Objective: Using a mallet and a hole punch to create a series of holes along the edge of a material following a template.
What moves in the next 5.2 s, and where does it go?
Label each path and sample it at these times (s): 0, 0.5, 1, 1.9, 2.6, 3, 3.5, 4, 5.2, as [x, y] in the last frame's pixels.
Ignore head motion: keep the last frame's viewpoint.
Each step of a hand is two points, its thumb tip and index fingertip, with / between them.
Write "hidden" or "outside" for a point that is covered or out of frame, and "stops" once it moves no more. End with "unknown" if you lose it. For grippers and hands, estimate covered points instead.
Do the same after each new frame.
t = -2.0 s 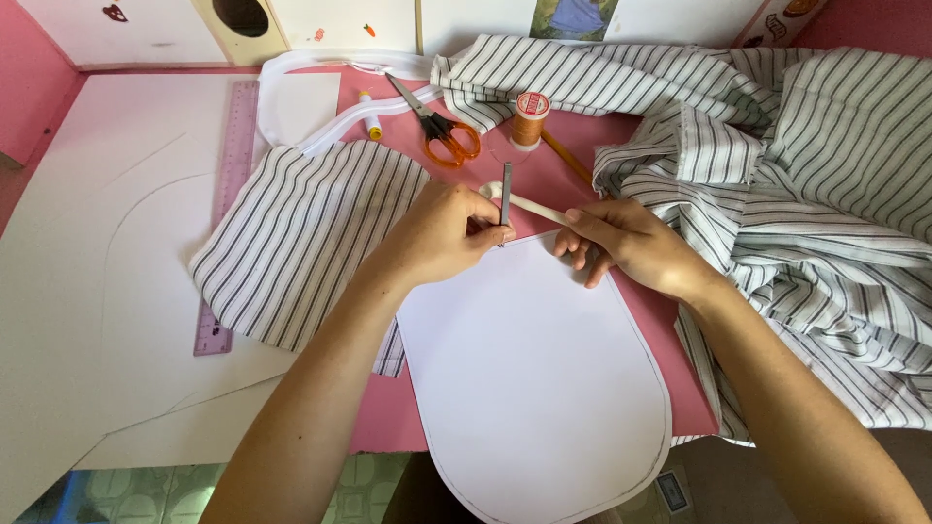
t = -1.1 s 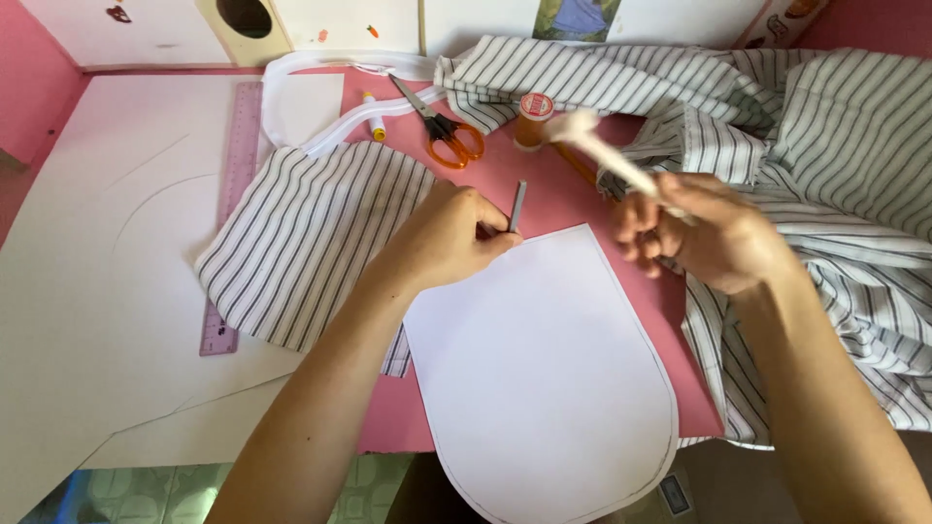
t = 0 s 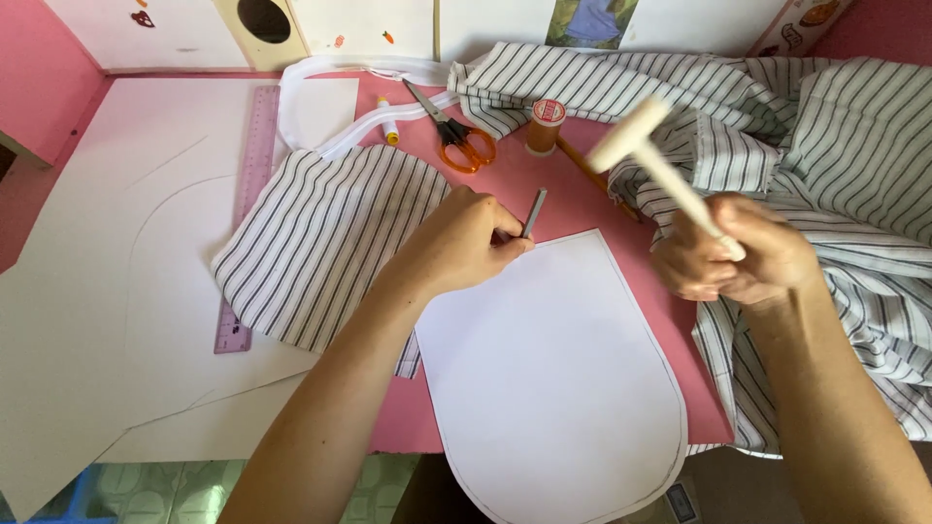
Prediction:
small wooden mallet: [670, 179] [583, 159] [576, 169] [568, 181] [566, 182] [565, 184] [564, 186] [564, 186] [625, 195]
gray metal hole punch: [533, 217] [539, 217] [561, 220] [561, 222] [561, 223] [560, 220] [562, 220] [563, 225] [559, 233]
left hand: [530, 242]/[483, 251] [519, 241]/[506, 257] [559, 253]/[554, 257] [554, 250]/[552, 254] [553, 250]/[551, 258] [548, 248]/[545, 258] [553, 250]/[547, 258] [552, 253]/[548, 258] [563, 249]/[531, 262]
right hand: [718, 217]/[726, 261] [608, 197]/[611, 203] [599, 211]/[601, 205] [593, 214]/[601, 213] [590, 214]/[601, 218] [590, 215]/[599, 219] [590, 213]/[599, 218] [592, 214]/[599, 220] [676, 186]/[679, 223]

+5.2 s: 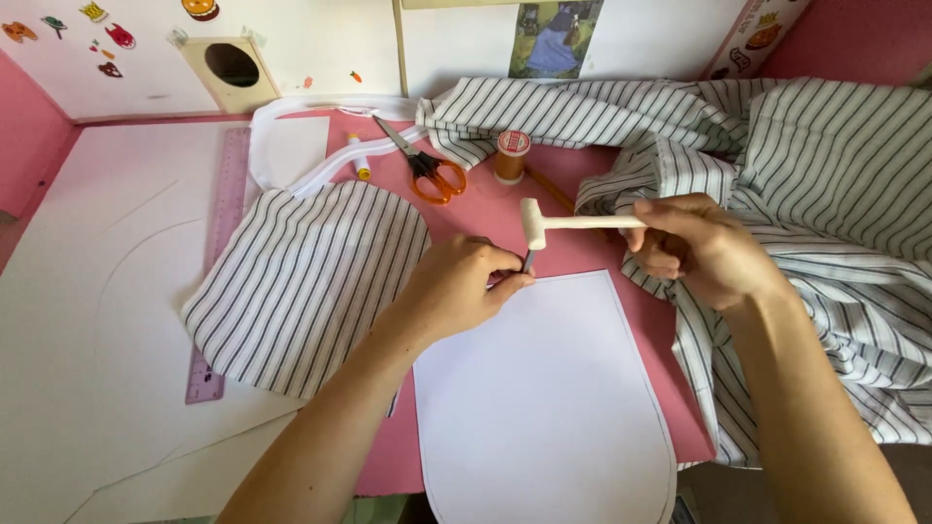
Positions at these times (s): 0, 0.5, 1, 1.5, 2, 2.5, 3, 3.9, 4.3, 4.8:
small wooden mallet: [585, 223] [589, 242] [624, 227] [557, 210] [546, 221] [547, 220] [548, 219] [586, 231] [625, 221] [591, 200]
right hand: [632, 212]/[638, 248] [644, 217]/[637, 263] [669, 222]/[665, 260] [598, 217]/[592, 257] [590, 223]/[590, 260] [590, 224]/[591, 259] [591, 223]/[589, 258] [638, 231]/[660, 270] [657, 234]/[654, 280] [625, 213]/[640, 259]

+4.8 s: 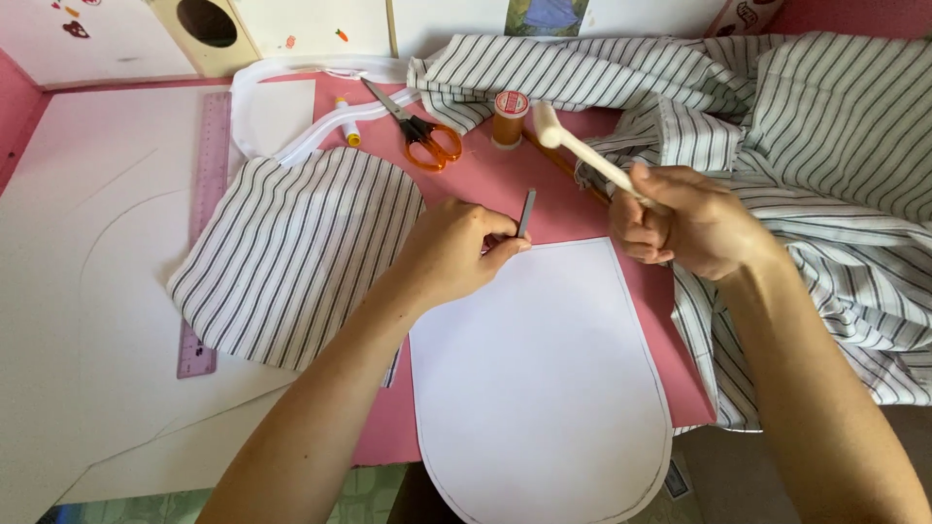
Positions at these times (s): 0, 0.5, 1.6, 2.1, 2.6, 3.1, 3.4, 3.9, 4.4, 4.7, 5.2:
small wooden mallet: [594, 159] [533, 195] [535, 196] [535, 197] [535, 196] [534, 197] [533, 198] [531, 200] [531, 202] [645, 136] [624, 171]
right hand: [630, 171]/[644, 221] [571, 198]/[579, 241] [567, 197]/[576, 240] [570, 197]/[577, 242] [568, 197]/[575, 240] [570, 199]/[576, 241] [568, 200]/[575, 243] [569, 205]/[575, 248] [567, 204]/[576, 243] [673, 170]/[670, 223] [669, 189]/[679, 234]

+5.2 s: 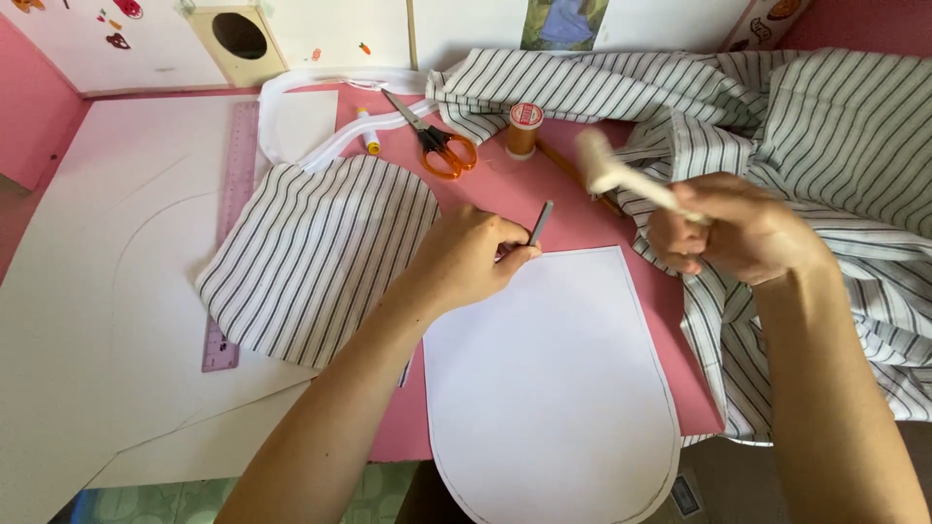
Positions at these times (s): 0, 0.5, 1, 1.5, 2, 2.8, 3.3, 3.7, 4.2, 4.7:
small wooden mallet: [636, 182] [551, 200] [550, 202] [550, 201] [549, 201] [587, 199] [617, 179] [601, 209] [599, 212] [638, 180]
gray metal hole punch: [539, 227] [526, 230] [513, 208] [526, 218] [528, 219] [529, 221] stops
left hand: [535, 247]/[501, 266] [519, 255]/[517, 260] [522, 242]/[520, 247] [523, 248]/[519, 255] [524, 248]/[520, 254] [529, 249]/[502, 265] [530, 249]/[516, 263] [533, 248]/[498, 265] [532, 250]/[511, 265] [533, 251]/[496, 267]
right hand: [680, 200]/[690, 244] [592, 203]/[594, 247] [584, 204]/[591, 247] [585, 204]/[590, 247] [585, 204]/[587, 246] [638, 216]/[644, 254] [656, 201]/[667, 250] [660, 216]/[675, 254] [655, 220]/[674, 256] [679, 191]/[698, 240]

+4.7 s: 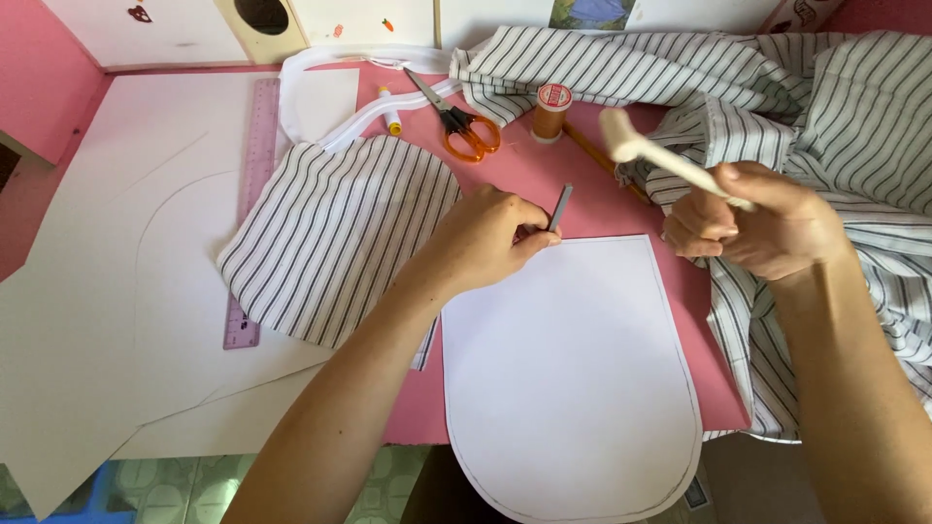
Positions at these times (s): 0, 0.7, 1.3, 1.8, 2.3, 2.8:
small wooden mallet: [674, 164] [583, 172] [584, 176] stops
gray metal hole punch: [559, 211] [550, 208] [544, 197] [560, 197] stops
left hand: [557, 236]/[518, 252] [541, 238]/[538, 241] stops
right hand: [719, 176]/[736, 229] [623, 186]/[622, 227] stops

